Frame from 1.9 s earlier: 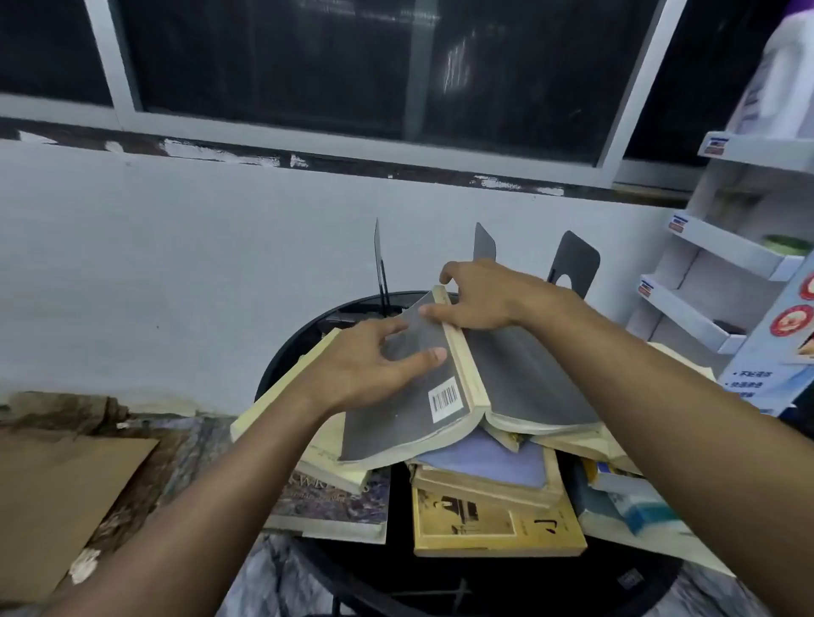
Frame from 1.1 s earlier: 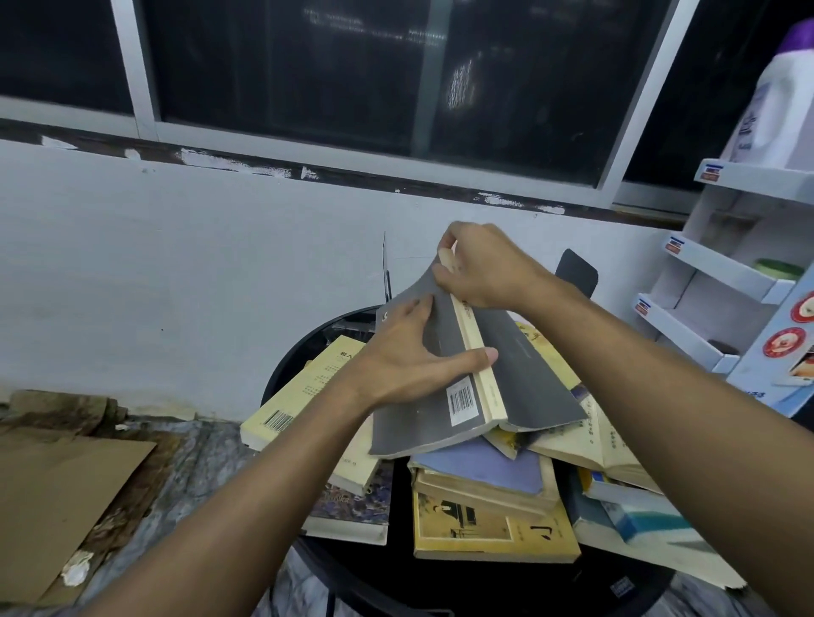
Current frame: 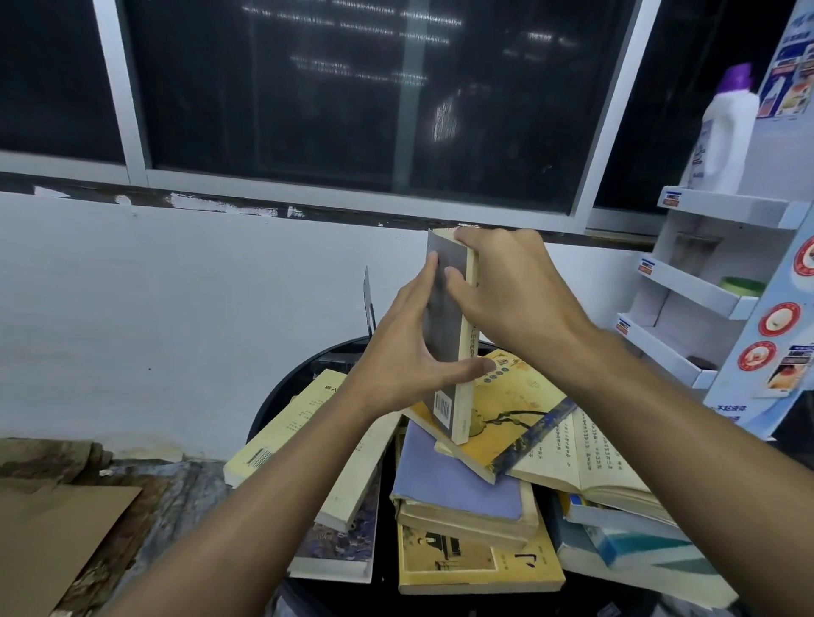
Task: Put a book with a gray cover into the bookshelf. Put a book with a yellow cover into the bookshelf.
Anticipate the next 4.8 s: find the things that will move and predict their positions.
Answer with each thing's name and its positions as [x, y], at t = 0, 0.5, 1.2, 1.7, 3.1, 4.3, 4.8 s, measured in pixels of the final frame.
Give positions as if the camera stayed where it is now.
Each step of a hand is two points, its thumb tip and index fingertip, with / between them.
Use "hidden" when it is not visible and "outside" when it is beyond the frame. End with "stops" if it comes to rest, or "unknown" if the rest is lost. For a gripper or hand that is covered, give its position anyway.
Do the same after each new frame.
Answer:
gray-covered book: [452, 331] [419, 302] [393, 299] [387, 314] [385, 319] [411, 305] [411, 305]
thin yellow book with a blue spine: [502, 410] [502, 410] [502, 410] [502, 410] [502, 410] [531, 401] [527, 405]
left hand: [495, 360]/[434, 249] [409, 321]/[391, 262] [376, 318]/[367, 268] [382, 329]/[369, 269] [392, 323]/[388, 287] [482, 383]/[459, 350] [469, 400]/[444, 399]
right hand: [451, 255]/[455, 241] [434, 238]/[437, 240] [413, 256]/[409, 263] [395, 281]/[394, 269] [383, 295]/[376, 267] [548, 410]/[566, 414] [526, 404]/[551, 422]

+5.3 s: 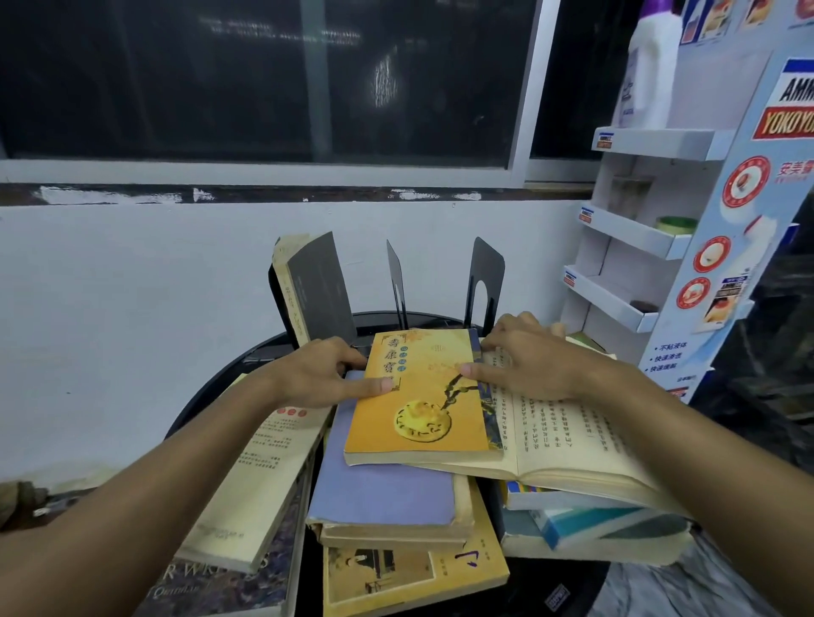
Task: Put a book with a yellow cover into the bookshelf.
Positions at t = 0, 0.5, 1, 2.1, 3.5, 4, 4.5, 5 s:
gray-covered book: [315, 295] [315, 295] [315, 295] [315, 295] [291, 311] [293, 313] [293, 312] [292, 321]
thin yellow book with a blue spine: [424, 394] [424, 394] [413, 360] [390, 300] [320, 310] [312, 312] stops
left hand: [399, 384]/[381, 390] [391, 385]/[384, 370] [377, 363]/[366, 313] [323, 304]/[315, 257] [298, 304]/[293, 255] [299, 307]/[295, 262] [300, 307]/[296, 265] [317, 284]/[296, 237]
right hand: [460, 365]/[482, 367] [461, 362]/[473, 353] [455, 329]/[469, 306] [396, 221]/[423, 213] [307, 272]/[322, 272] [304, 301]/[288, 250] [305, 306]/[286, 253] [324, 297]/[318, 251]

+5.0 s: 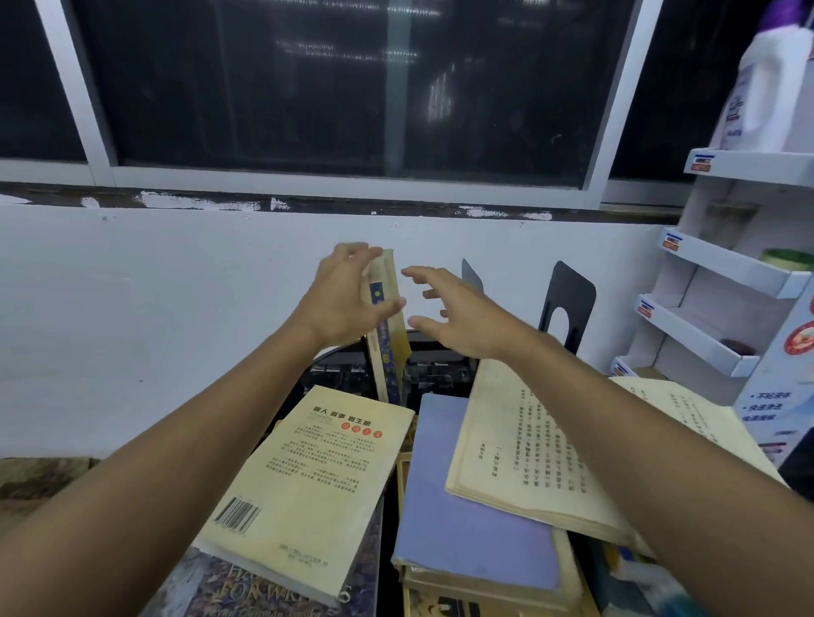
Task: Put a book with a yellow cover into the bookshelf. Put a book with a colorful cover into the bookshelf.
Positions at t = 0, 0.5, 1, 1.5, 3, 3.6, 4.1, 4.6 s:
book with a colorful sunset cover: [598, 452] [598, 452] [597, 458] [608, 452] [695, 480] [721, 461] [696, 366] [700, 372]
left hand: [400, 301]/[381, 253] [555, 383]/[530, 343] [555, 426]/[501, 397] [558, 372]/[523, 370] [687, 473]/[618, 413] [687, 453]/[705, 401] [656, 383]/[650, 277] [654, 398]/[636, 276]
right hand: [408, 316]/[403, 268] [552, 393]/[537, 350] [676, 466]/[646, 409] [724, 481]/[677, 421] [799, 479]/[779, 485] outside/[810, 438] [806, 396]/outside outside

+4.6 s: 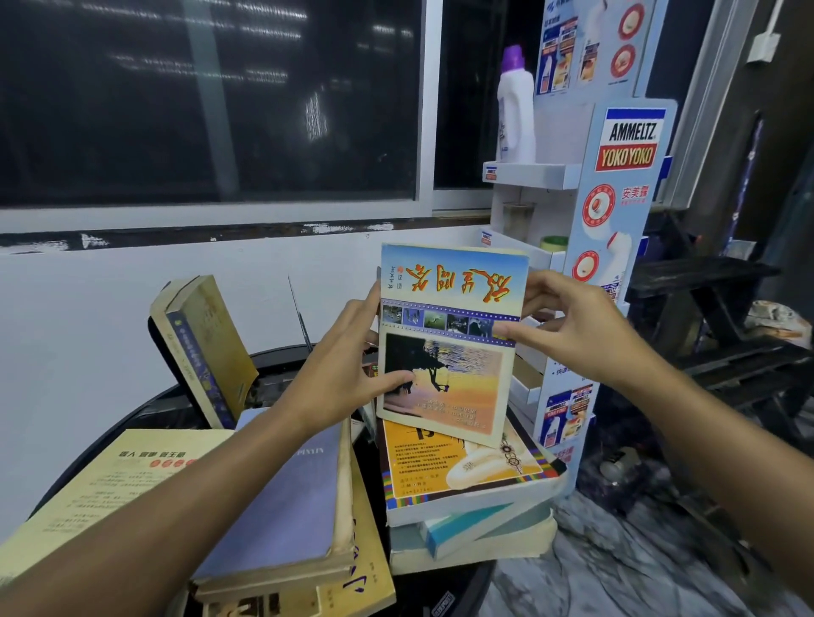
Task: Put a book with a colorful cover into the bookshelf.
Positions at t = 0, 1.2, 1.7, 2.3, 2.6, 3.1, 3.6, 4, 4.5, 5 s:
thin yellow book with a blue spine: [212, 351] [212, 351] [212, 351] [199, 359] [198, 360] [194, 359] [195, 359] [197, 361] [193, 346] [193, 346]
book with a colorful sunset cover: [452, 343] [264, 321] [222, 323] [210, 345] [211, 352] [210, 351] [208, 351] [225, 336] stops
thick yellow book with a black spine: [464, 458] [464, 458] [464, 458] [464, 458] [464, 458] [464, 458] [464, 458] [464, 458] [464, 458] [455, 429]
left hand: [412, 371]/[385, 275] [216, 350]/[190, 275] [200, 352]/[191, 299] [205, 348]/[194, 296] [205, 349]/[194, 295] [201, 352]/[195, 303] [199, 352]/[191, 300] [211, 350]/[191, 291] [318, 345]/[308, 301] [393, 388]/[382, 377]
right hand: [501, 328]/[508, 287] [280, 272]/[299, 249] [236, 285]/[251, 276] [218, 321]/[231, 317] [202, 336]/[222, 318] [209, 356]/[211, 319] [206, 356]/[211, 320] [213, 355]/[226, 312] [329, 357]/[329, 316] [462, 388]/[467, 366]

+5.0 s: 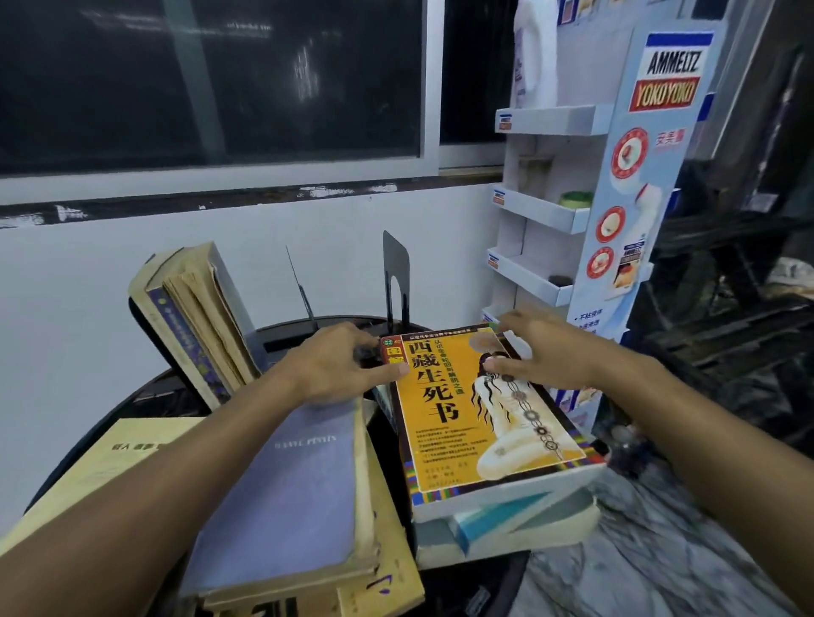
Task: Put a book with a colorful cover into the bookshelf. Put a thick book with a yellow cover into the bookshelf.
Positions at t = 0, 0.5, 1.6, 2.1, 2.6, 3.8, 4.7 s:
book with a colorful sunset cover: [223, 321] [223, 321] [223, 321] [223, 321] [223, 321] [223, 321] [250, 334]
thick yellow book with a black spine: [481, 410] [485, 414] [460, 296] [455, 296] [442, 305] [481, 326] [394, 315]
left hand: [410, 366]/[396, 354] [417, 379]/[398, 375] [388, 293]/[363, 216] [399, 310]/[395, 252] [409, 339]/[412, 270] [491, 388]/[441, 264] [293, 307]/[292, 246]
right hand: [486, 363]/[489, 338] [498, 365]/[497, 377] [507, 271]/[520, 216] [498, 277]/[531, 227] [420, 291]/[464, 228] [473, 258]/[507, 242] [397, 237]/[430, 222]

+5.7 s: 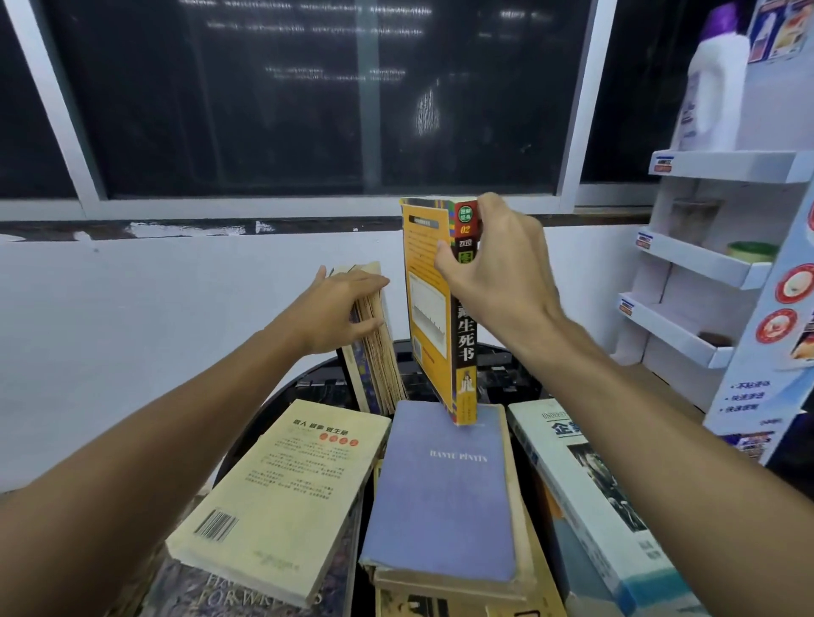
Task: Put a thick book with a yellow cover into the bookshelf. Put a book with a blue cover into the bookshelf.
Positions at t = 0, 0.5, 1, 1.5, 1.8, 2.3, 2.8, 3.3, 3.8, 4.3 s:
thick yellow book with a black spine: [443, 308] [401, 304] [394, 326] [392, 332] [389, 333] stops
blue Hanyu Pinyin book: [445, 487] [445, 487] [445, 487] [445, 487] [445, 487] [445, 487] [445, 487] [445, 487] [449, 489] [464, 492]
left hand: [380, 318]/[387, 278] [370, 327]/[376, 279] [360, 318]/[367, 283] [366, 320]/[365, 285] [365, 320]/[364, 285] [364, 320]/[361, 286] [364, 326]/[361, 283] [405, 433]/[403, 423] [421, 456]/[384, 480] [438, 477]/[400, 493]
right hand: [435, 234]/[463, 224] [398, 259]/[417, 251] [391, 290]/[407, 284] [382, 299]/[398, 282] [386, 334]/[391, 305] [383, 334]/[389, 306] [399, 342]/[406, 318] [485, 425]/[504, 413] [475, 464]/[512, 486] [477, 467]/[498, 476]

